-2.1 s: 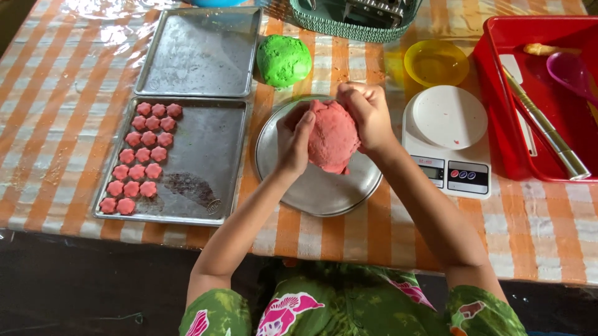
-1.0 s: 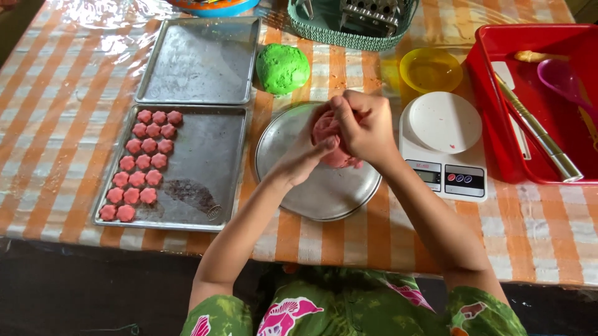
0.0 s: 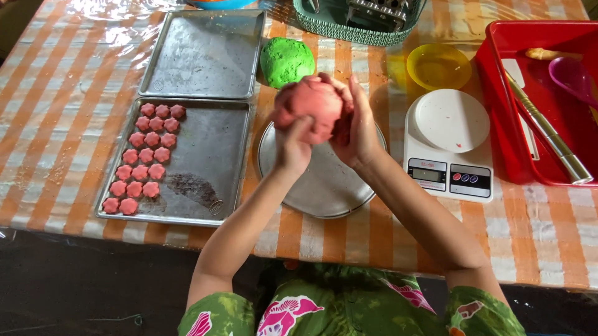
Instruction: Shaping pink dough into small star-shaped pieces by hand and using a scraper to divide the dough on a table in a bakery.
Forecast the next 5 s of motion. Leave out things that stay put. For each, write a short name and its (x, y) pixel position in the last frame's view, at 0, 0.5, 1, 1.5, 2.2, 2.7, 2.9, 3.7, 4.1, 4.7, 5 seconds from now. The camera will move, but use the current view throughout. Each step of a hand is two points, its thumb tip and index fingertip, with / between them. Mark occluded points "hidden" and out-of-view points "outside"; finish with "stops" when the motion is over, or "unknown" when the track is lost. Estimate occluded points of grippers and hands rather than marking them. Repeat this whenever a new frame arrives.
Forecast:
pink dough ball: (311, 110) (327, 124) (326, 119) (345, 151) (336, 155) (288, 125) (293, 121) (321, 138) (330, 146) (328, 156) (335, 131)
left hand: (319, 116)/(301, 86) (339, 139)/(339, 113) (306, 106)/(312, 85) (352, 140)/(356, 118) (345, 152)/(352, 126) (262, 97)/(282, 96) (268, 91)/(293, 87) (294, 104)/(314, 123) (304, 105)/(326, 134) (290, 101)/(318, 90) (368, 147)/(343, 103)
right hand: (355, 78)/(323, 75) (345, 90)/(344, 106) (337, 104)/(333, 58) (330, 113)/(351, 131) (351, 81)/(340, 80) (288, 176)/(298, 82) (279, 161)/(314, 75) (326, 113)/(332, 134) (334, 112)/(318, 72) (322, 114)/(324, 133) (327, 93)/(333, 114)

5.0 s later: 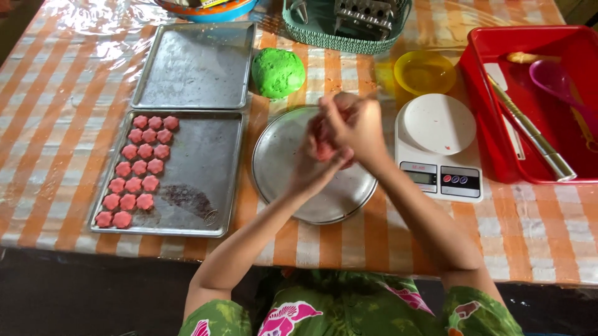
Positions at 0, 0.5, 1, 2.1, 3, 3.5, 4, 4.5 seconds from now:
pink dough ball: (329, 137) (288, 118) (322, 138) (334, 137) (316, 136) (333, 158) (318, 163) (329, 136)
left hand: (361, 153)/(335, 110) (256, 98)/(285, 95) (298, 117)/(315, 114) (351, 148)/(327, 106) (304, 115)/(315, 100) (329, 127)/(343, 115) (281, 107)/(300, 94) (329, 127)/(318, 117)
right hand: (319, 101)/(327, 121) (288, 138)/(295, 97) (329, 107)/(337, 125) (317, 105)/(335, 125) (318, 115)/(315, 113) (316, 117)/(315, 108) (296, 127)/(300, 149) (352, 79)/(343, 98)

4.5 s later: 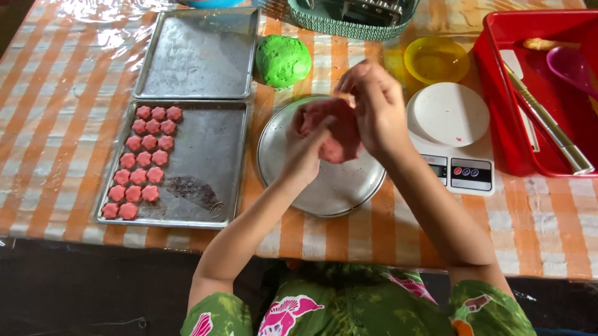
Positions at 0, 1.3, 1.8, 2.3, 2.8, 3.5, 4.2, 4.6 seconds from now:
pink dough ball: (333, 130) (328, 152) (321, 158) (338, 149) (324, 128) (335, 143) (323, 155) (338, 139)
left hand: (333, 120)/(321, 110) (315, 116)/(315, 134) (279, 102)/(288, 87) (351, 165)/(352, 130) (314, 147)/(327, 95) (318, 115)/(334, 110) (295, 111)/(314, 100) (325, 133)/(337, 94)
right hand: (358, 70)/(348, 90) (325, 110)/(327, 129) (314, 119)/(316, 139) (324, 102)/(319, 107) (346, 93)/(332, 60) (321, 111)/(336, 131) (307, 124)/(304, 139) (340, 93)/(341, 121)

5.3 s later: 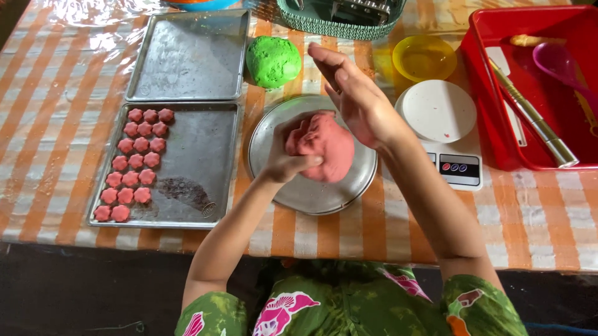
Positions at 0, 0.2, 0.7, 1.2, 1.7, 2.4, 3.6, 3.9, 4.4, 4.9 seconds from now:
pink dough ball: (322, 146) (312, 125) (304, 133) (322, 159) (314, 157) (327, 131) (316, 138) (276, 109) (272, 108) (267, 106)
left hand: (321, 158)/(328, 115) (311, 132)/(286, 90) (277, 104)/(291, 112) (309, 125)/(316, 142) (283, 108)/(298, 106) (332, 128)/(318, 102) (314, 128)/(319, 105) (245, 95)/(254, 84) (244, 97)/(251, 89) (240, 96)/(251, 89)
right hand: (338, 73)/(314, 53) (339, 73)/(292, 74) (304, 98)/(300, 117) (303, 113)/(301, 112) (303, 110)/(307, 135) (349, 61)/(326, 88) (322, 89)/(303, 97) (314, 112)/(318, 100) (313, 173)/(302, 158) (340, 133)/(347, 104)

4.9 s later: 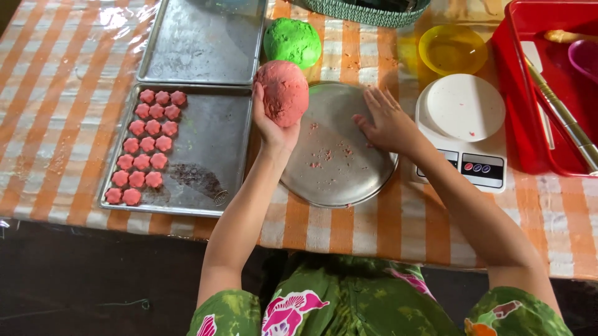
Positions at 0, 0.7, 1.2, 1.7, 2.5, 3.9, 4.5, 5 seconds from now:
pink dough ball: (282, 92) (283, 93) (284, 93) (284, 94) (287, 95) (329, 107) (342, 135) (335, 134)
left hand: (256, 81)/(267, 74) (257, 81)/(262, 72) (257, 81)/(262, 72) (261, 84)/(261, 72) (262, 81)/(266, 71) (343, 118)/(308, 84) (325, 125)/(333, 119) (301, 96)/(310, 84)
right hand: (357, 124)/(365, 94) (352, 122)/(372, 100) (326, 172)/(320, 169) (296, 190)/(290, 165) (351, 166)/(349, 167) (330, 99)/(336, 88) (357, 87)/(348, 106) (347, 94)/(319, 85)

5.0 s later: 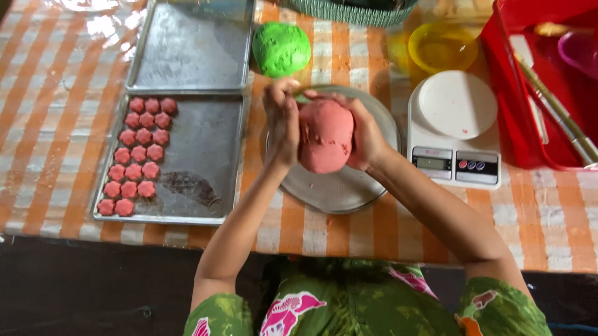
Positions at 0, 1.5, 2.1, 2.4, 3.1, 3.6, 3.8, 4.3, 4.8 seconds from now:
pink dough ball: (325, 136) (355, 15) (364, 48) (374, 49) (371, 52) (370, 50) stops
white plastic spatula: (530, 87) (530, 87) (530, 87) (530, 87) (546, 74) (555, 52) (431, 46) (381, 67) (378, 74)
metal rolling pin: (557, 110) (557, 110) (557, 110) (557, 110) (584, 68) stops
left hand: (289, 99)/(299, 86) (316, 118)/(314, 110) (333, 96)/(325, 68) (377, 74)/(369, 26) (363, 79)/(348, 36) (344, 71)/(343, 39) (347, 69)/(337, 35) (343, 44)/(345, 65) (342, 71)/(341, 64)
right hand: (337, 95)/(308, 87) outside (458, 4)/outside (551, 95)/(541, 97) (585, 114)/(584, 110) (569, 91)/(553, 55) (451, 83)/(445, 59) (404, 110)/(391, 66) (399, 115)/(386, 76)

